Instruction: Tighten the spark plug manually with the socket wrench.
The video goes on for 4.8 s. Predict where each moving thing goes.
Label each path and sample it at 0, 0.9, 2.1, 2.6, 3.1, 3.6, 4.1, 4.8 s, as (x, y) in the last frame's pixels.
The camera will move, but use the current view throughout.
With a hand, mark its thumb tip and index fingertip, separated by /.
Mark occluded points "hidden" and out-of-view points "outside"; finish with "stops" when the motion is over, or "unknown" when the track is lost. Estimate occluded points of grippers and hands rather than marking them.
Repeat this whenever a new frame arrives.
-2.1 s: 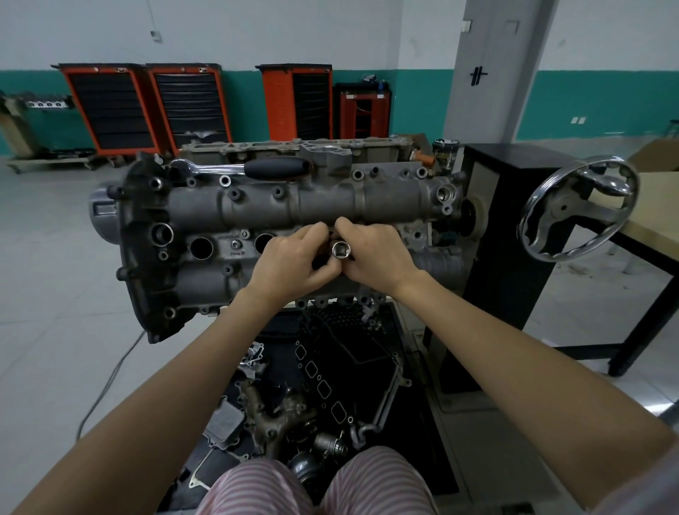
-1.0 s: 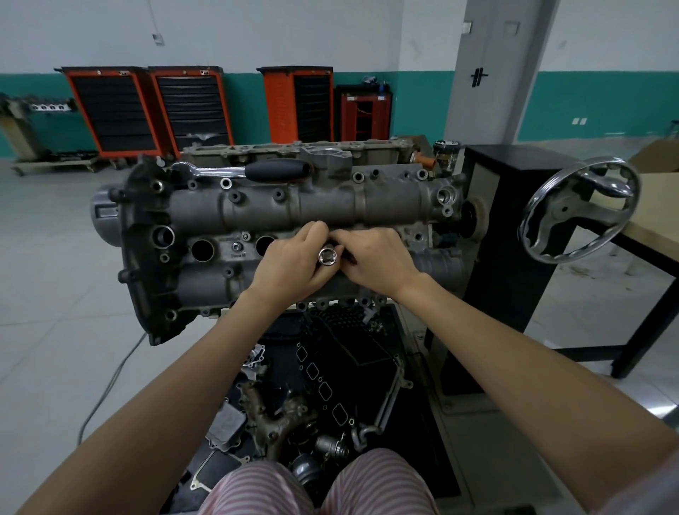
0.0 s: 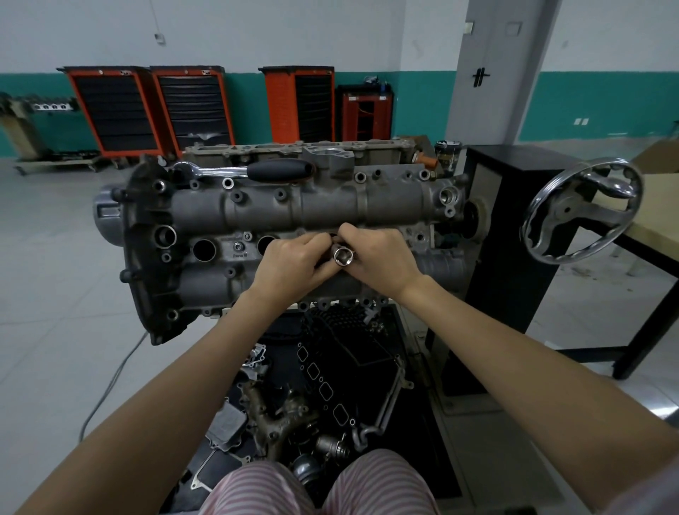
right hand: (340, 250)/(347, 241) (329, 249)/(336, 236) (337, 246)/(341, 245) (334, 248)/(338, 240) (332, 249)/(338, 232) (335, 250)/(344, 241) (342, 253)/(352, 254) (341, 248)/(352, 253)

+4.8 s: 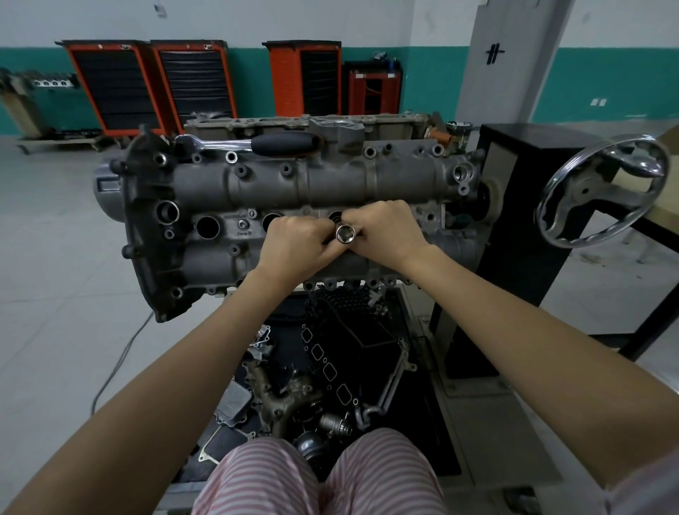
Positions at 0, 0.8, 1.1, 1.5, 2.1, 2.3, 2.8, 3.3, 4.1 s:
left hand: (348, 221)/(316, 245) (342, 223)/(321, 235) stops
right hand: (348, 227)/(360, 232) (341, 226)/(353, 224) (347, 224)/(351, 217) (337, 226)/(350, 217) (338, 227)/(348, 219) (342, 228)/(346, 224) (341, 227)/(345, 217) (340, 227)/(346, 217) (343, 226)/(350, 223)

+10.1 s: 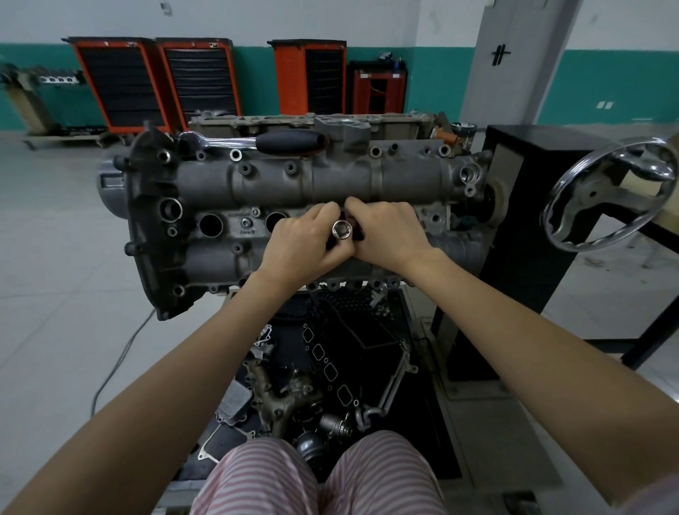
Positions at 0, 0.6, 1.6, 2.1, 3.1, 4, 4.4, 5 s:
chrome spark plug socket with extension: (342, 229) (345, 232) (354, 231) (357, 233) (346, 236) (353, 234) (345, 232) (344, 233)
right hand: (341, 229)/(353, 219) (342, 229)/(354, 221) (356, 236)/(363, 234) (346, 225)/(353, 221) (345, 226)/(352, 221) (348, 224)/(355, 224) (342, 225)/(350, 214) (343, 227)/(351, 215)

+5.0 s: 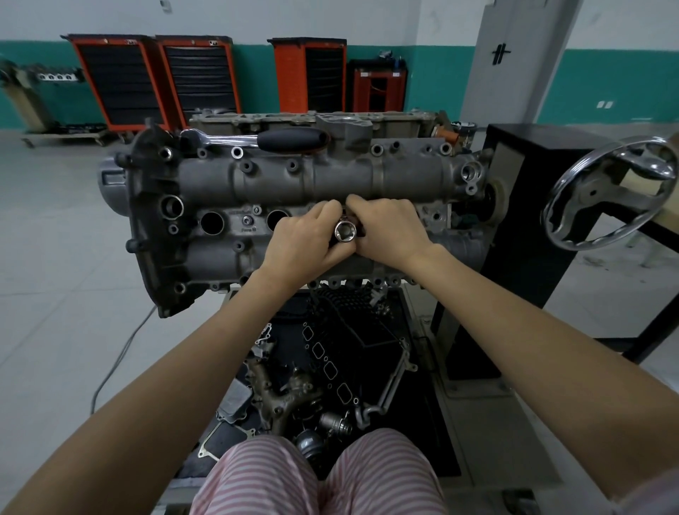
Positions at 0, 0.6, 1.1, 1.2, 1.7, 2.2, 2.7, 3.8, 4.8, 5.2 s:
right hand: (344, 225)/(352, 212) (345, 227)/(352, 215) (347, 226)/(356, 224) (345, 227)/(352, 214) (347, 225)/(355, 218) (348, 225)/(357, 224) (351, 227)/(359, 226) (344, 225)/(353, 222) (348, 227)/(359, 230) (348, 228)/(357, 222)

